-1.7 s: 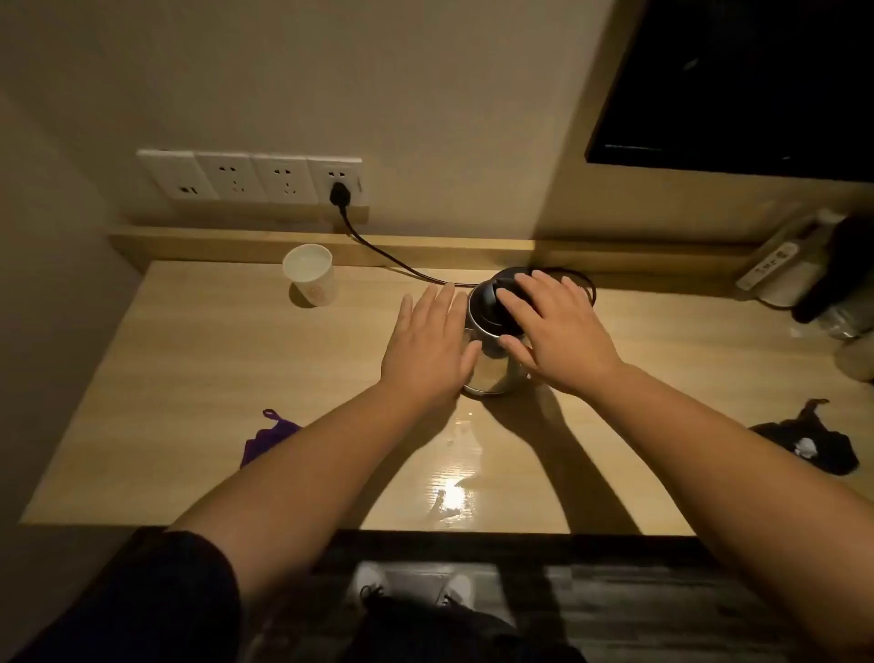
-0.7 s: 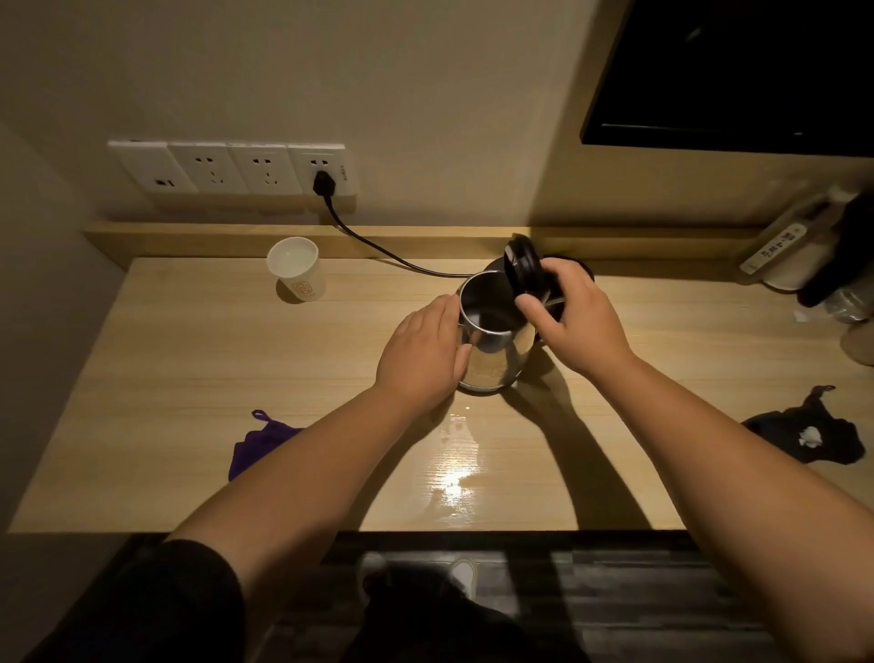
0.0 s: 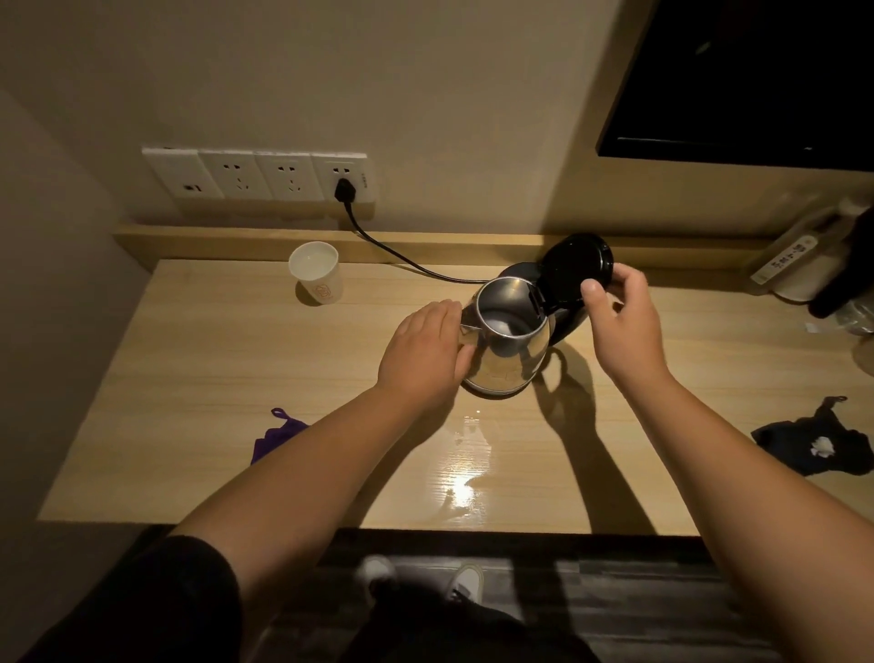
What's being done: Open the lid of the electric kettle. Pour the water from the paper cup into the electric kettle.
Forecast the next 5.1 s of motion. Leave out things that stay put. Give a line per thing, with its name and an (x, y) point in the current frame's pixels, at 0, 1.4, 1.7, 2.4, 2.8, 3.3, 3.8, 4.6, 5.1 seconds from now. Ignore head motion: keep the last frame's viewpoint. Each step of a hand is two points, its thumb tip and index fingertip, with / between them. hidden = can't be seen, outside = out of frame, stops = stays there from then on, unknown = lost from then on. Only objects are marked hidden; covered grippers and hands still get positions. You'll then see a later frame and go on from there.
white paper cup: (317, 271) (317, 271) (316, 261) (341, 262) (419, 251) (465, 257) (480, 269) stops
left hand: (467, 342)/(457, 304) (332, 303)/(289, 257) (333, 283)/(296, 251) (356, 282)/(329, 246) (423, 279)/(405, 220) (460, 286)/(461, 223) (467, 297)/(485, 236) (466, 299)/(490, 238) (466, 299)/(494, 239)
right hand: (588, 283)/(600, 267) (401, 425)/(431, 395) stops

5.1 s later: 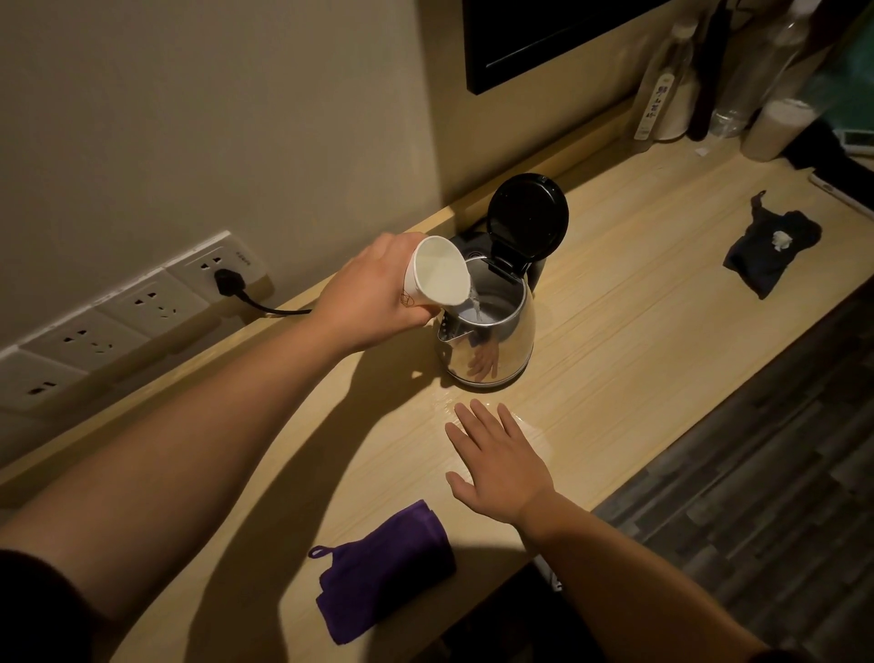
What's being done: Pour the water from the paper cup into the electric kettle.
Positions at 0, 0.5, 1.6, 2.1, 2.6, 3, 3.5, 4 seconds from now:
left hand: (439, 312)/(426, 236) (437, 313)/(428, 237) (439, 310)/(438, 235) (440, 317)/(441, 233) (447, 318)/(448, 231) (448, 316)/(450, 231) (451, 314)/(452, 230) (458, 313)/(456, 230)

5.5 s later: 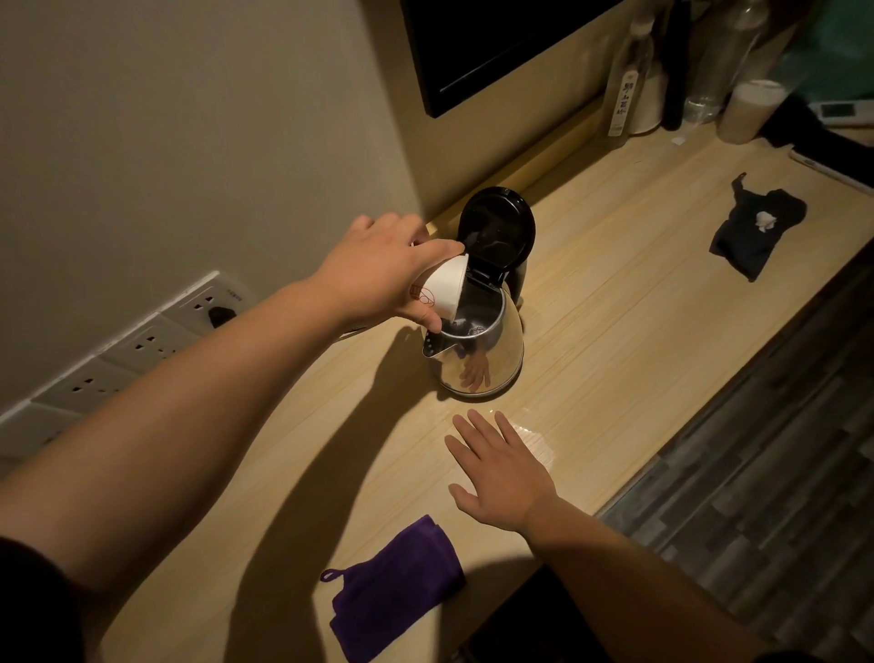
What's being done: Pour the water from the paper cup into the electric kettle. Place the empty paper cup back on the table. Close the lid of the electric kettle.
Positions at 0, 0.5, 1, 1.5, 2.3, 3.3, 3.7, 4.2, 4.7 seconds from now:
white paper cup: (440, 287) (396, 268) (257, 464) (266, 440) (259, 390) stops
left hand: (446, 325)/(460, 240) (412, 280)/(377, 230) (280, 482)/(226, 444) (270, 465)/(232, 427) (273, 412)/(240, 396) (240, 545)/(202, 510) (316, 521)/(280, 483) (450, 408)/(403, 384) (473, 354)/(434, 319)
right hand: (451, 484)/(452, 438) (453, 483)/(455, 441) (313, 436)/(310, 418) (283, 405)/(273, 408) (268, 363)/(261, 375) (312, 498)/(303, 450) (403, 487)/(392, 438) (551, 322)/(538, 291) (535, 180)/(517, 216)

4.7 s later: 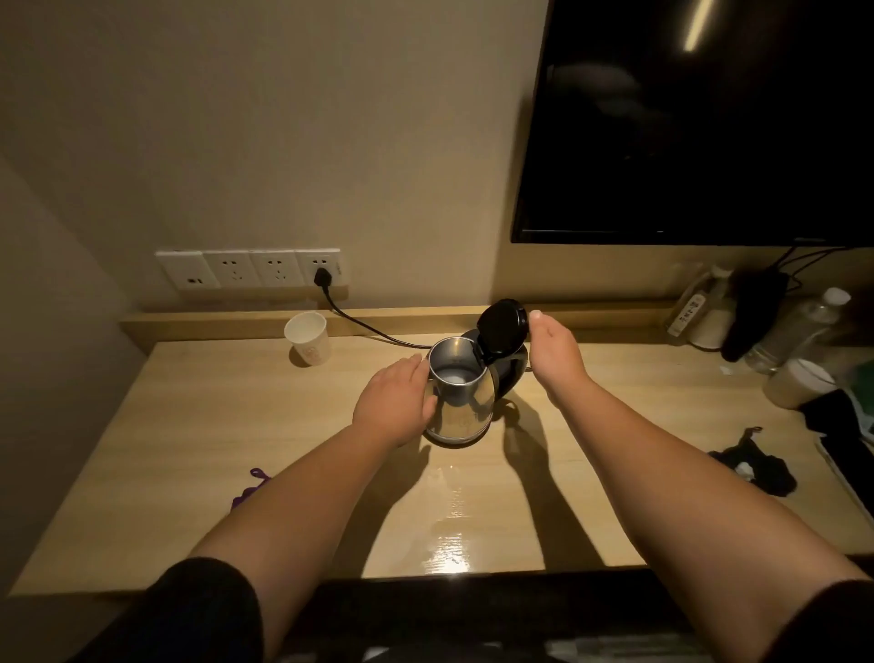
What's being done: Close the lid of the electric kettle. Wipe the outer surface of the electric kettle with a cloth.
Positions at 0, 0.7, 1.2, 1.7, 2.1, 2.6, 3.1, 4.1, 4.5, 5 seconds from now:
stainless steel electric kettle with black lid: (462, 390) (457, 389) (455, 390) (456, 386) (456, 386) (456, 386) (456, 386) (460, 384) (455, 399) (440, 394)
purple cloth: (250, 492) (250, 492) (250, 492) (250, 492) (250, 492) (284, 515) (288, 514) (348, 451) (350, 443) (370, 397)
left hand: (436, 390)/(430, 354) (429, 403)/(426, 356) (428, 406)/(426, 357) (389, 426)/(386, 391) (329, 484)/(325, 470) (300, 522)/(300, 478) (309, 539)/(316, 496) (365, 426)/(365, 435) (363, 414)/(363, 422) (375, 372)/(371, 361)
right hand: (538, 311)/(519, 327) (443, 373)/(445, 357) (444, 378)/(444, 356) (430, 401)/(428, 364) (388, 484)/(384, 456) (370, 528)/(383, 502) (367, 527)/(386, 495) (502, 322)/(523, 347) (435, 328)/(450, 326) (422, 333)/(423, 312)

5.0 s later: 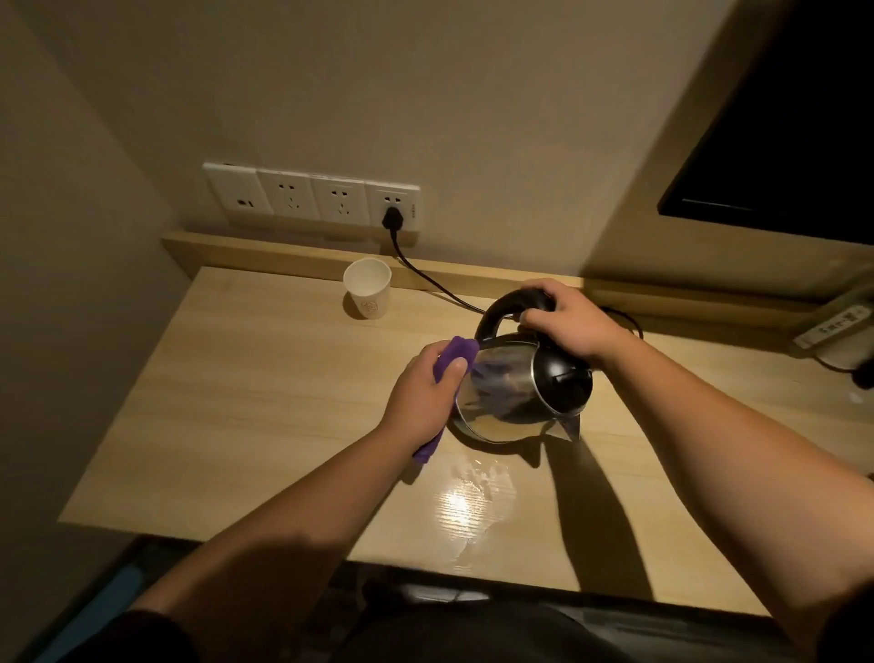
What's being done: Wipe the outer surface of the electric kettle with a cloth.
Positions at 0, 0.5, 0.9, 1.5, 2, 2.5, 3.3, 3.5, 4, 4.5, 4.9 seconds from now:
stainless steel electric kettle with black lid: (520, 384) (538, 384) (529, 391) (524, 390) (527, 386) (523, 390) (513, 390) (514, 389) (516, 388) (511, 393) (500, 396)
purple cloth: (445, 383) (532, 346) (494, 339) (544, 358) (508, 356) (456, 366) (432, 384) (451, 383) (429, 424) (438, 354) (447, 346)
left hand: (457, 356)/(449, 338) (543, 367)/(541, 338) (491, 342)/(487, 336) (546, 385)/(543, 358) (514, 376)/(505, 349) (459, 381)/(452, 352) (437, 416)/(440, 377) (462, 413)/(465, 373) (424, 472)/(451, 424) (458, 337)/(462, 318) (463, 337)/(467, 339)
right hand: (518, 316)/(519, 286) (549, 320)/(549, 291) (544, 325)/(546, 294) (547, 320)/(552, 294) (559, 325)/(557, 306) (572, 337)/(569, 324) (568, 339)/(567, 346) (565, 338)/(565, 347) (566, 340)/(565, 351) (554, 334)/(547, 322) (540, 332)/(538, 313)

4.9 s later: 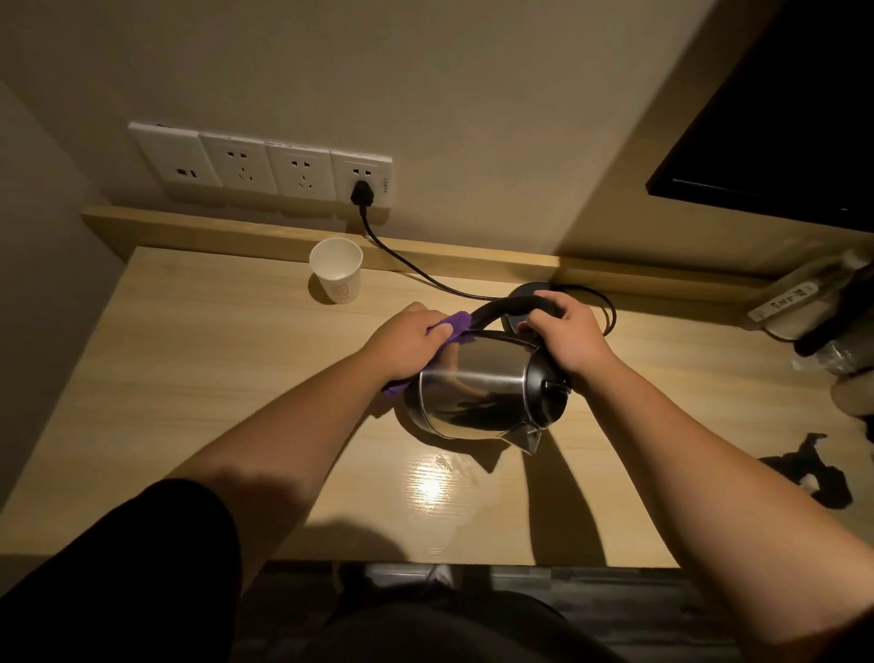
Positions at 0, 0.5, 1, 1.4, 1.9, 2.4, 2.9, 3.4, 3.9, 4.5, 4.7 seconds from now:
stainless steel electric kettle with black lid: (485, 383) (489, 379) (481, 374) (479, 370) (479, 369) (482, 356) (496, 361) (507, 369) (508, 361) (515, 353) (505, 355)
purple cloth: (440, 339) (420, 393) (445, 445) (381, 457) (395, 427) (398, 419) (444, 361) (497, 307) (439, 341) (465, 324) (434, 331)
left hand: (446, 324)/(450, 325) (424, 413)/(417, 383) (445, 453)/(447, 426) (391, 424)/(397, 423) (408, 391)/(412, 380) (412, 382)/(409, 362) (445, 328)/(440, 302) (496, 322)/(487, 295) (441, 313)/(438, 323) (463, 342)/(458, 323) (431, 334)/(424, 323)
right hand: (528, 318)/(525, 297) (542, 319)/(544, 325) (545, 325)/(549, 328) (543, 317)/(545, 324) (541, 353)/(557, 305) (507, 366)/(527, 365) (546, 354)/(538, 371) (549, 377)/(543, 380) (558, 374)/(549, 375) (561, 363)/(550, 369) (556, 360)/(547, 368)

